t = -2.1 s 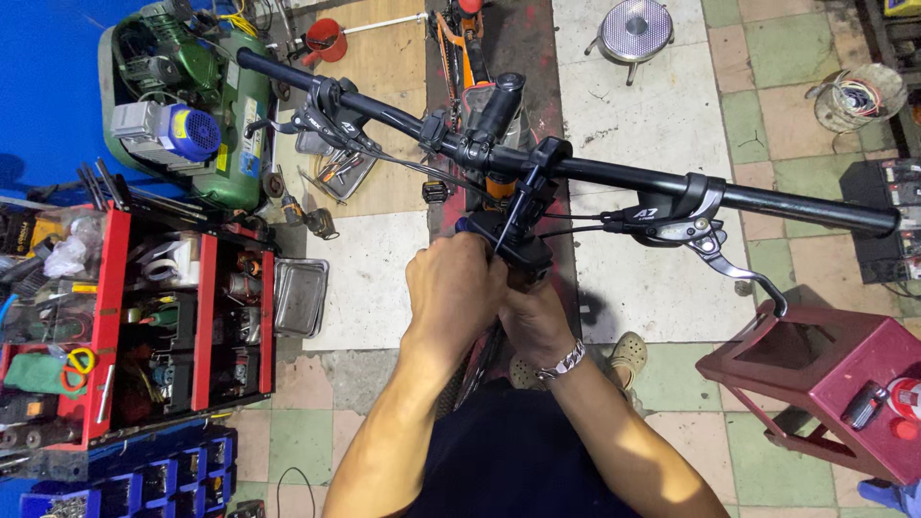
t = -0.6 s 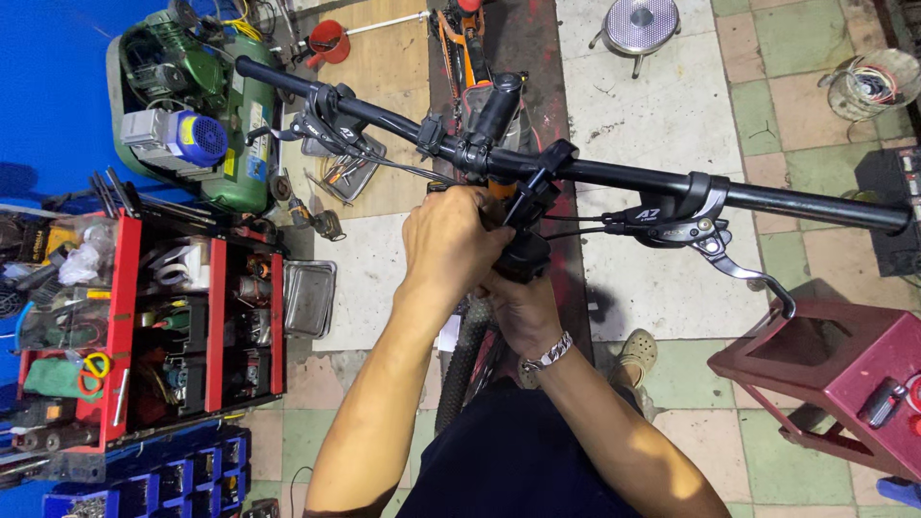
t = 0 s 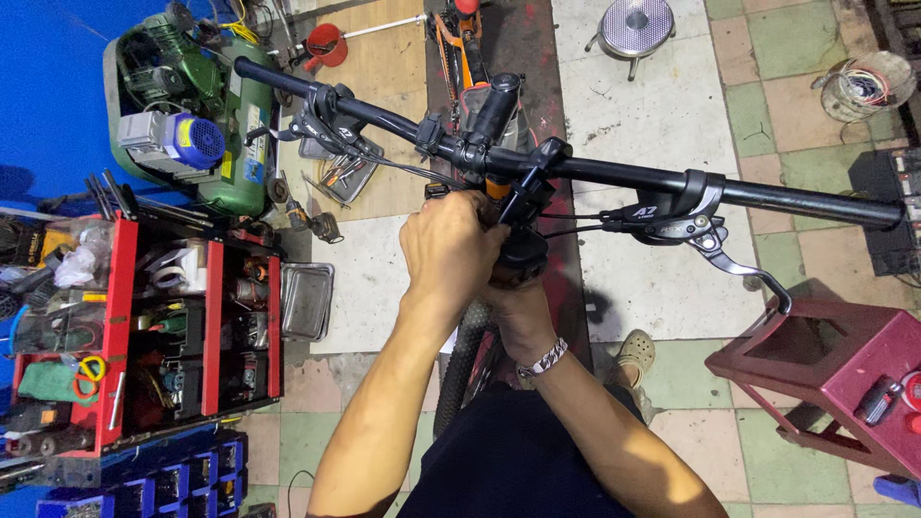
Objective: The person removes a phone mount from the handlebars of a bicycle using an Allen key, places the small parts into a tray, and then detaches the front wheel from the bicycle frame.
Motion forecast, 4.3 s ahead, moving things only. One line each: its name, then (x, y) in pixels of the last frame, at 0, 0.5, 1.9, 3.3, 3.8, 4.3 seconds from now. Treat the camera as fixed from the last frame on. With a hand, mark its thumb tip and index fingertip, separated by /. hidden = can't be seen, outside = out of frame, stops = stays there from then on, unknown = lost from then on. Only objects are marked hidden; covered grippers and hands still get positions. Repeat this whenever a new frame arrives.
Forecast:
single silver Allen key: (508, 207) (509, 207) (482, 241) (490, 240) stops
bicycle handlebar with brake levers: (469, 154) (469, 154) (479, 151) (490, 158) stops
left hand: (501, 230)/(487, 215) (502, 234)/(486, 227) (553, 153)/(514, 148) (558, 151)/(516, 135) stops
right hand: (471, 286)/(476, 257) (469, 283)/(478, 247) (470, 274)/(468, 260) (473, 269)/(472, 263) (469, 266)/(467, 262) (465, 272)/(480, 273)

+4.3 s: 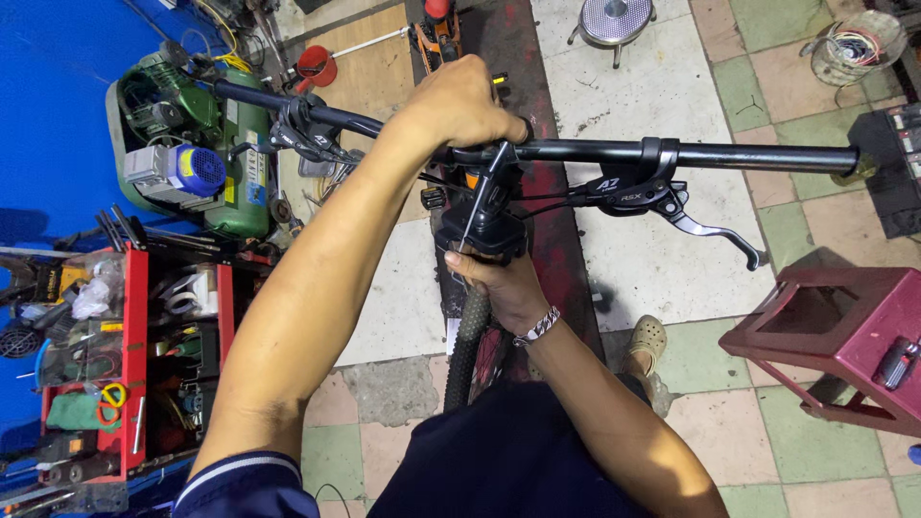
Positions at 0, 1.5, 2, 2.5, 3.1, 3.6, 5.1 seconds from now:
black phone mount: (484, 227) (487, 230) (511, 277) (491, 271) (401, 291) (395, 459) (323, 444)
single silver Allen key: (471, 227) hidden hidden (543, 322) (586, 312) (470, 393) hidden
bicycle handlebar with brake levers: (459, 148) (434, 145) (434, 145) (434, 145) (434, 145) hidden hidden
left hand: (519, 134)/(482, 126) (457, 233)/(455, 183) (486, 295)/(489, 284) (478, 289)/(497, 292) (380, 310)/(393, 301) (373, 478)/(387, 472) (307, 449)/(321, 444)
right hand: (447, 260)/(461, 260) (465, 274)/(472, 258) (521, 337)/(532, 326) (571, 345)/(573, 330) (590, 353)/(583, 338) (484, 402)/(488, 416) (318, 335)/(325, 343)

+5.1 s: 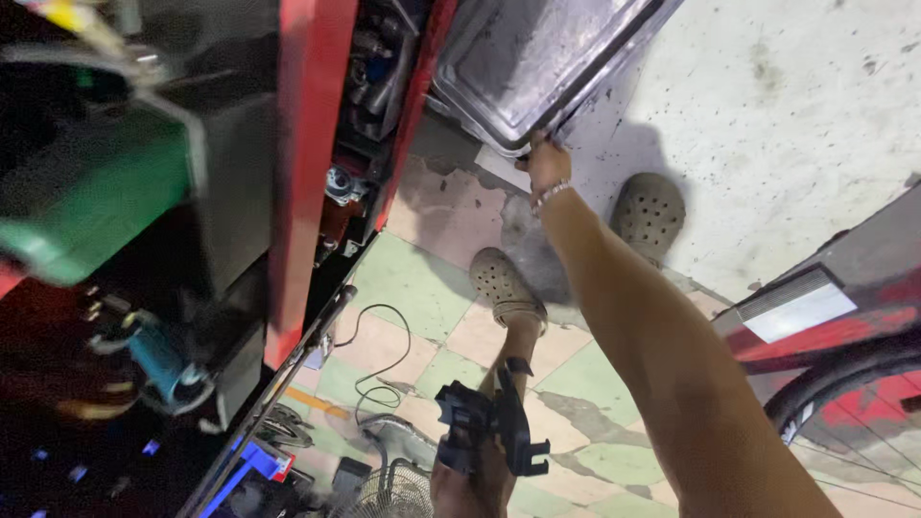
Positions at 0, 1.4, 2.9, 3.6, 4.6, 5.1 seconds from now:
black phone mount: (486, 424) (838, 227) (872, 318) stops
single silver Allen key: hidden (804, 268) outside outside outside outside
rectangular metal tray: (540, 58) (841, 224) stops
left hand: (454, 425)/(475, 408) (867, 188)/(825, 143) outside (724, 376)/(716, 353) outside outside
right hand: (527, 105)/(519, 121) (813, 236)/(810, 238) outside outside outside outside

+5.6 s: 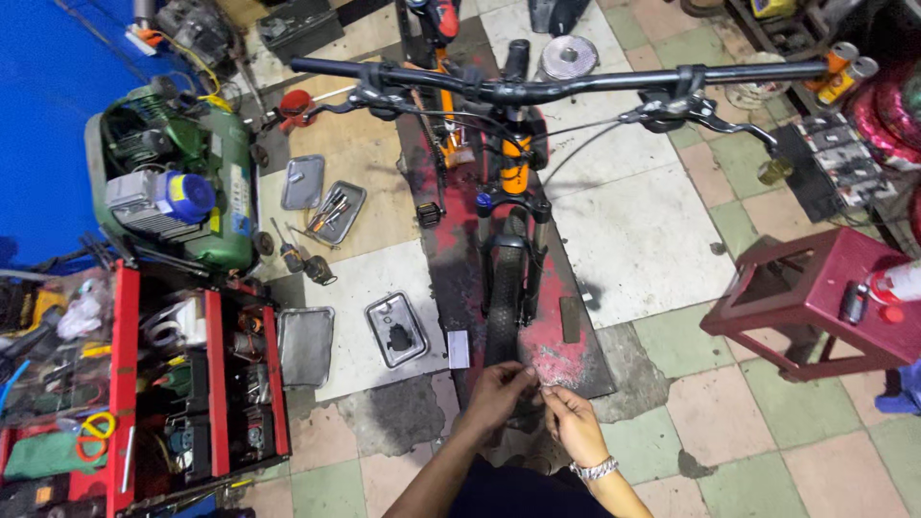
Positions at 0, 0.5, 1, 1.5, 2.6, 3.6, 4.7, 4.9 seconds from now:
single silver Allen key: (540, 383) (502, 243) (458, 80) (444, 96) (374, 41) (371, 73) (371, 287) (384, 323)
small black switch with cable: hidden hidden hidden hidden hidden (336, 90) (401, 329) (394, 396)
bicycle handlebar with brake levers: (511, 92) (518, 98) (509, 107) (512, 126) (487, 113) (486, 132) (425, 113) (425, 113)
left hand: (535, 369)/(538, 377) (477, 125)/(470, 159) (450, 107)/(448, 128) (435, 131)/(443, 153) (349, 70)/(331, 90) (356, 75)/(352, 70) (364, 326)/(391, 305) (365, 374)/(377, 366)
right hand: (545, 385)/(535, 400) (545, 154)/(552, 152) (450, 99)/(454, 92) (436, 111)/(444, 98) (362, 40)/(371, 61) (357, 74)/(367, 90) (372, 300)/(364, 279) (394, 327)/(394, 334)

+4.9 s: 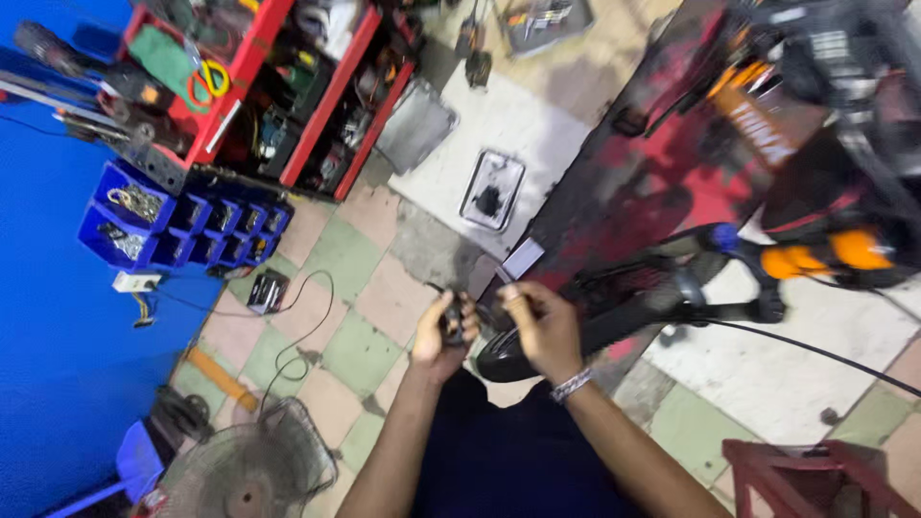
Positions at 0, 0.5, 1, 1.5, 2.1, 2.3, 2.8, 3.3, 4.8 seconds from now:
single silver Allen key: (505, 279) (499, 276) (488, 262) (502, 235) (478, 308) (466, 343) outside outside outside
small black switch with cable: (453, 318) (464, 223) (482, 197) (482, 197) (482, 197) (482, 197) hidden hidden hidden
left hand: (448, 291)/(463, 294) (475, 196)/(481, 202) (481, 197)/(477, 196) (465, 248)/(466, 251) (460, 319)/(462, 318) (446, 324)/(454, 318) outside outside (906, 138)/(898, 135)
right hand: (511, 297)/(504, 296) (493, 275)/(490, 276) (487, 252)/(487, 245) (501, 224)/(503, 222) (477, 315)/(487, 313) (472, 352)/(477, 350) outside outside outside

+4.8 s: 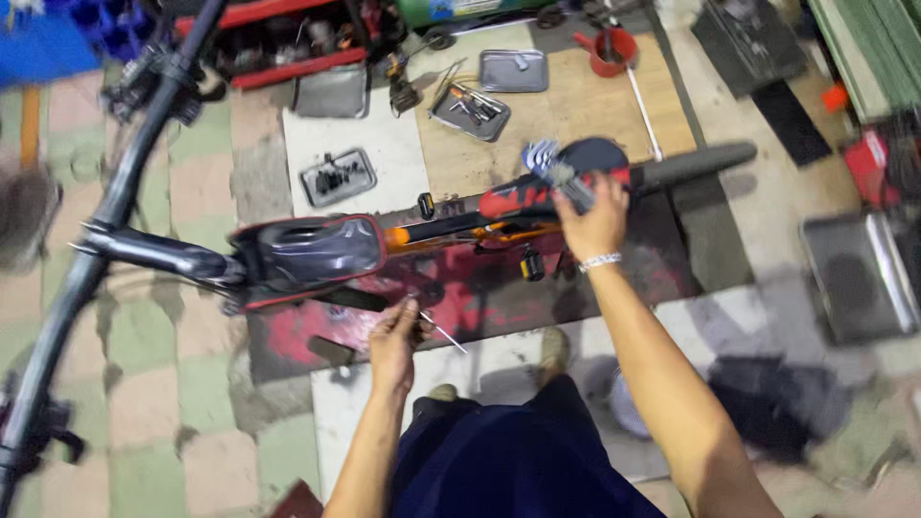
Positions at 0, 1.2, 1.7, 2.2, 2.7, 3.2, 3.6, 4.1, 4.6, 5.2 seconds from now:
single silver Allen key: (443, 332) hidden (478, 229) (439, 239) (397, 249) (413, 257) hidden hidden hidden hidden
Allen key set in blue holder: (561, 177) (497, 216) (485, 224) (460, 231) (462, 251) (465, 267) (461, 258) (443, 358) (297, 494) outside
left hand: (415, 305)/(424, 305) (418, 210)/(415, 196) (484, 249)/(476, 219) (396, 263)/(388, 241) (356, 237)/(343, 222) (375, 238)/(365, 229) (459, 292)/(445, 264) (411, 360)/(387, 342) outside/(339, 516) outside
right hand: (560, 197)/(591, 174) (494, 251)/(492, 219) (494, 260)/(485, 229) (468, 265)/(449, 245) (459, 280)/(442, 243) (466, 296)/(459, 277) (468, 294)/(449, 278) (441, 382)/(427, 378) (296, 499)/(304, 501) outside

